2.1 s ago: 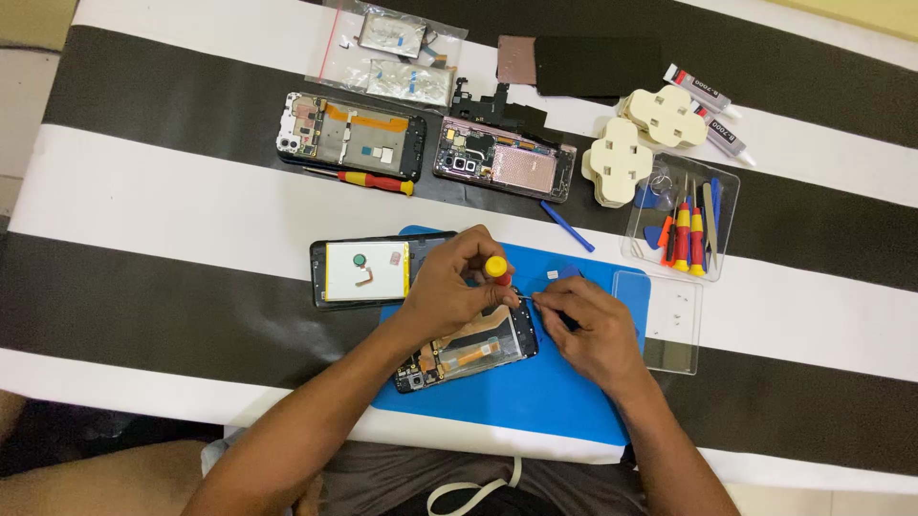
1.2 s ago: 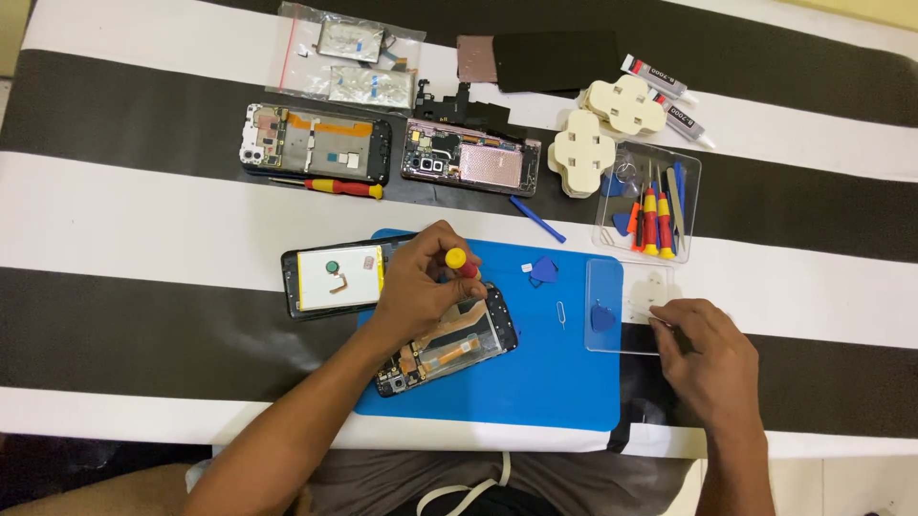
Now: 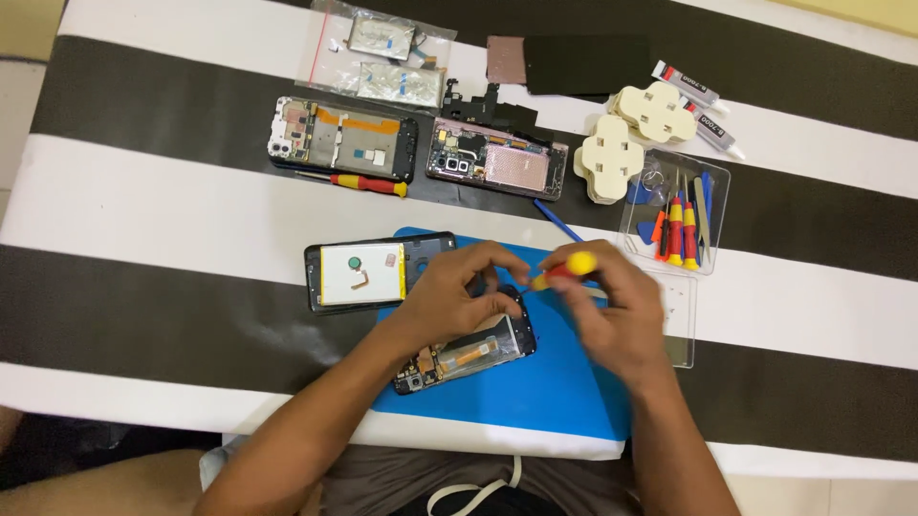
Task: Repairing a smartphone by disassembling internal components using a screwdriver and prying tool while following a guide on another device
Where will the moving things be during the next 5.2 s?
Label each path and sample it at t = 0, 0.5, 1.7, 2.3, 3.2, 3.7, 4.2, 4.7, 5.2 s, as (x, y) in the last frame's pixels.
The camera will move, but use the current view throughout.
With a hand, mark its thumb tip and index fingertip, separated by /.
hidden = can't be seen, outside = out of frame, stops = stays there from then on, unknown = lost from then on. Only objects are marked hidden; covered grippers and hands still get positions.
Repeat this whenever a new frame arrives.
red and yellow screwdriver: (556, 274) (549, 292) (547, 299) (538, 319) (536, 320) (533, 317) (532, 318) (538, 316) (534, 308)
metal tweezers: (591, 292) (591, 292) (591, 292) (591, 292) (591, 292) hidden hidden hidden (567, 290)
left hand: (533, 307)/(529, 273) (528, 304)/(538, 296) (530, 309)/(544, 302) (538, 325)/(535, 314) (539, 331)/(546, 320) (542, 329)/(568, 301) (543, 354)/(537, 309) (550, 330)/(548, 321) (543, 329)/(547, 322)
right hand: (553, 278)/(557, 252) (547, 299)/(564, 269) (542, 297)/(561, 286) (542, 321)/(535, 309) (541, 318)/(534, 313) (541, 317)/(530, 309) (545, 317)/(532, 310) (549, 318)/(535, 308) (563, 293)/(567, 286)

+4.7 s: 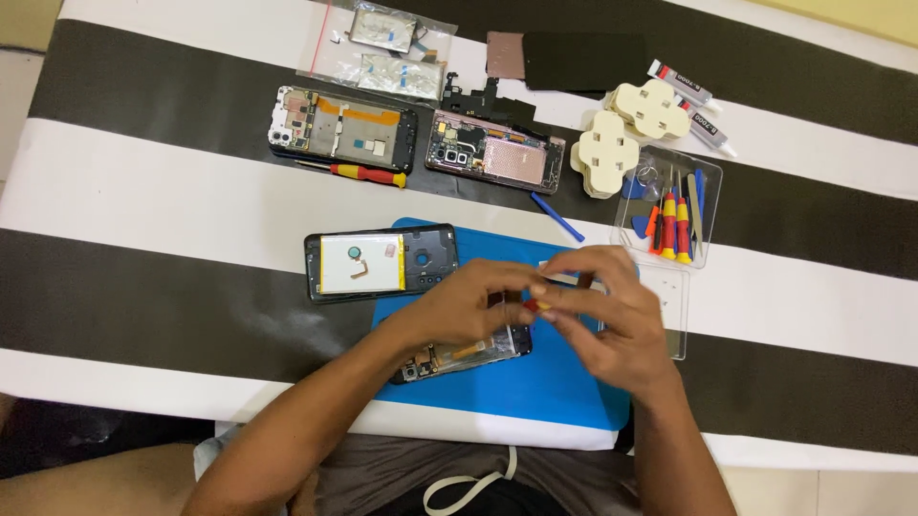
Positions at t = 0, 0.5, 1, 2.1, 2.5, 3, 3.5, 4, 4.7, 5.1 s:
red and yellow screwdriver: (534, 305) (530, 298) (529, 297) (510, 283) (509, 283) (505, 276) (533, 301) (577, 282) (557, 317) (558, 317)
metal tweezers: hidden (562, 283) (552, 321) (651, 319) (664, 326) (552, 347) (565, 326) stops
left hand: (545, 320)/(543, 312) (539, 319)/(542, 313) (537, 311)/(542, 305) (521, 299)/(532, 288) (519, 295)/(530, 289) (517, 292)/(526, 281) (532, 342)/(537, 307) (499, 307)/(500, 287) (497, 301)/(500, 301) (495, 302)/(499, 300)
right hand: (544, 307)/(531, 296) (558, 287)/(561, 280) (545, 319)/(544, 316) (649, 324)/(653, 324) (658, 334)/(664, 325) (546, 359)/(552, 347) (546, 341)/(566, 287) (570, 287)/(604, 244) (543, 322)/(567, 299) (547, 312)/(581, 299)

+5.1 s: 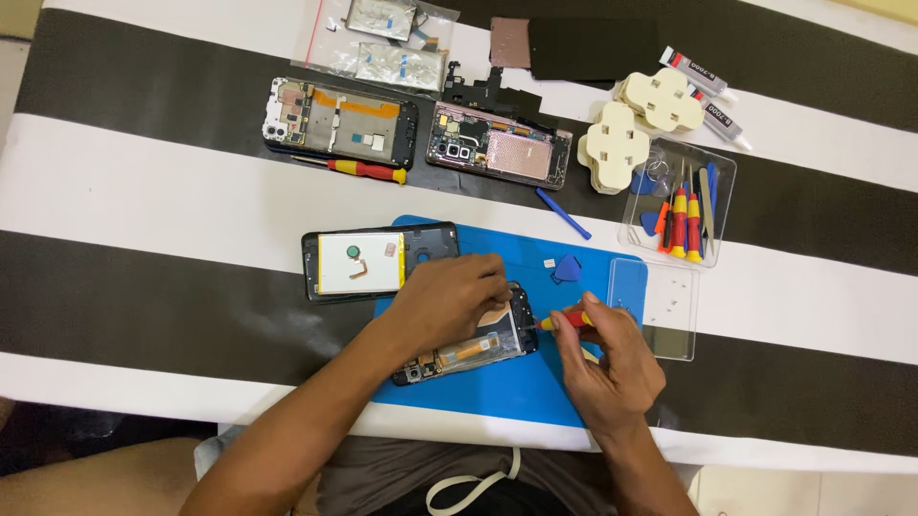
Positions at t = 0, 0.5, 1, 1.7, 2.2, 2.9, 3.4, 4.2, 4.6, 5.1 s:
red and yellow screwdriver: (565, 320) (568, 316) (568, 318) (569, 319) (559, 321) (545, 325) (549, 316) (550, 308) (545, 307) (536, 303)
left hand: (499, 301)/(504, 299) (497, 293)/(500, 287) (495, 293)/(500, 287) (497, 293)/(499, 287) (529, 307)/(559, 302) (538, 326)/(564, 293) (552, 340)/(540, 304) (547, 317)/(557, 305) (546, 337)/(539, 292) (552, 338)/(536, 305)
right hand: (554, 314)/(589, 302) (563, 310)/(600, 299) (567, 311)/(603, 300) (567, 314)/(605, 304) (544, 314)/(527, 303) (545, 332)/(538, 299) (551, 315)/(543, 291) (552, 307)/(539, 286) (546, 305)/(534, 288) (555, 337)/(568, 311)

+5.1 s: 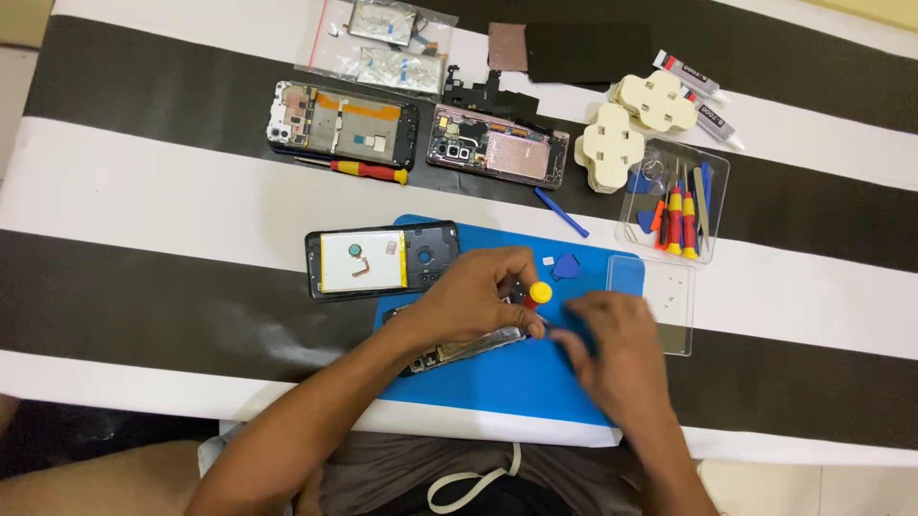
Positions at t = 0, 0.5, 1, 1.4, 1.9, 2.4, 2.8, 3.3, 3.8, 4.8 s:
red and yellow screwdriver: (534, 298) (527, 297) (524, 300) (512, 287) (509, 286) (507, 287) (513, 285) (587, 308) (595, 332) (584, 332)
metal tweezers: hidden (553, 328) (548, 325) (556, 322) (647, 331) (665, 338) (590, 362) (581, 350) stops
left hand: (550, 333)/(534, 300) (546, 330)/(525, 297) (545, 326)/(526, 297) (534, 320)/(517, 293) (526, 318)/(508, 289) (526, 318)/(507, 290) (528, 322)/(515, 287) (525, 316)/(536, 257) (503, 308)/(516, 268) (499, 308)/(527, 298)
right hand: (553, 334)/(566, 307) (544, 333)/(546, 322) (535, 317)/(534, 322) (551, 321)/(550, 320) (643, 338)/(649, 332) (660, 344)/(666, 335) (574, 366)/(579, 352) (594, 309)/(623, 273) (592, 331)/(624, 321) (581, 330)/(615, 322)

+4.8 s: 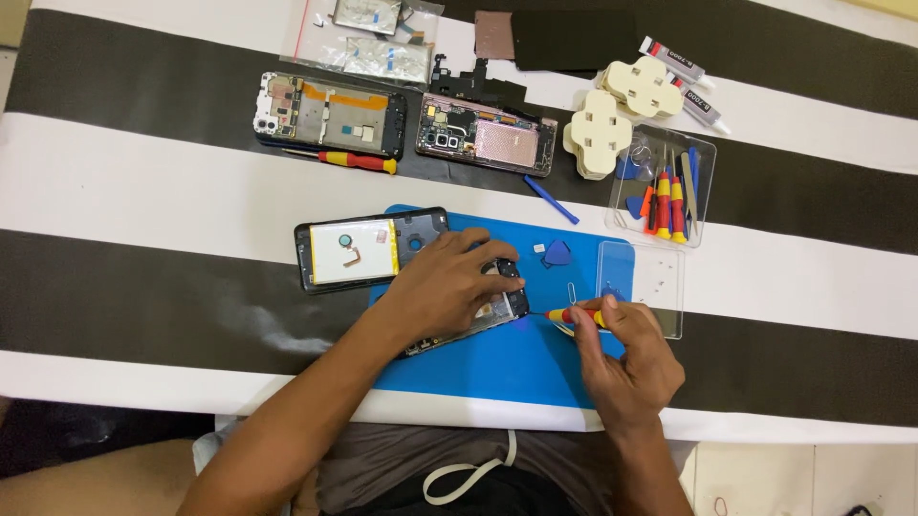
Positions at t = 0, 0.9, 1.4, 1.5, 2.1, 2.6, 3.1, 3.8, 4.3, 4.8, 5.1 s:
red and yellow screwdriver: (574, 315) (558, 316) (556, 315) (553, 316) (553, 318) (562, 317) (561, 323) (539, 300) (538, 297) (528, 291) (521, 279)
metal tweezers: (568, 331) (568, 331) (568, 331) (568, 331) (568, 331) (568, 331) (565, 335) (561, 341) (556, 346) (550, 342) (543, 338)
left hand: (491, 296)/(518, 286) (555, 318)/(575, 299) (556, 336)/(564, 309) (560, 349)/(568, 307) (553, 351)/(545, 310) (562, 335)/(582, 300) (550, 339)/(572, 314) (542, 346)/(550, 318) (543, 345)/(549, 314) (541, 323)/(552, 312) (539, 309)/(546, 294)
right hand: (571, 314)/(604, 304) (564, 317)/(559, 305) (568, 317)/(558, 307) (568, 317)/(558, 306) (569, 321)/(561, 308) (578, 319)/(573, 308) (575, 333)/(578, 311) (553, 347)/(555, 331) (545, 343)/(547, 334) stops

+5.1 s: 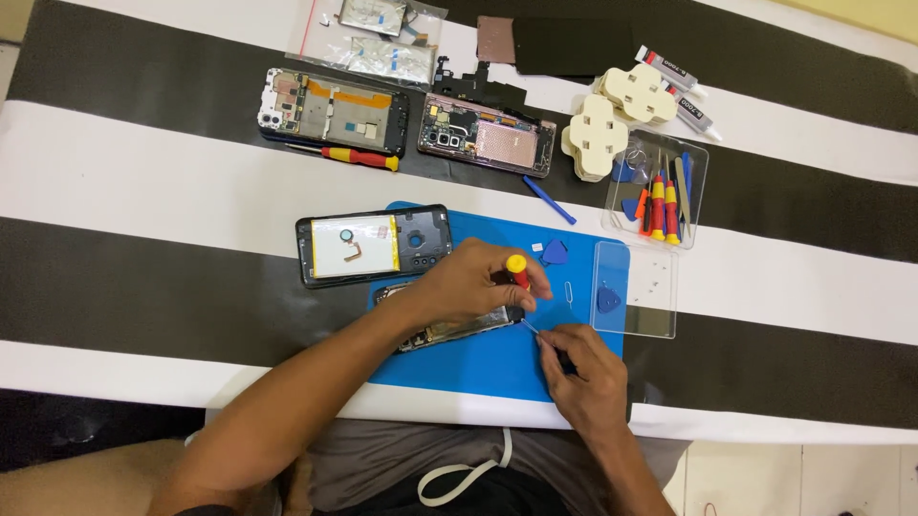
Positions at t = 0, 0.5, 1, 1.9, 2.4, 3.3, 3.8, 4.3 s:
red and yellow screwdriver: (521, 277) (520, 272) (551, 300) (558, 305) (555, 307) (560, 314) stops
metal tweezers: (541, 335) (556, 330) (562, 339) stops
left hand: (538, 306)/(545, 291) (537, 309)/(548, 279) (557, 347)/(553, 313) (554, 315)/(569, 303) (551, 314)/(564, 304) (554, 322)/(562, 306) (558, 321)/(563, 308) (561, 319)/(570, 310)
right hand: (539, 343)/(542, 334) (553, 342)/(562, 335) (563, 301)/(572, 280) (560, 301)/(576, 293) (556, 303)/(567, 298) (566, 319)/(571, 319) stops

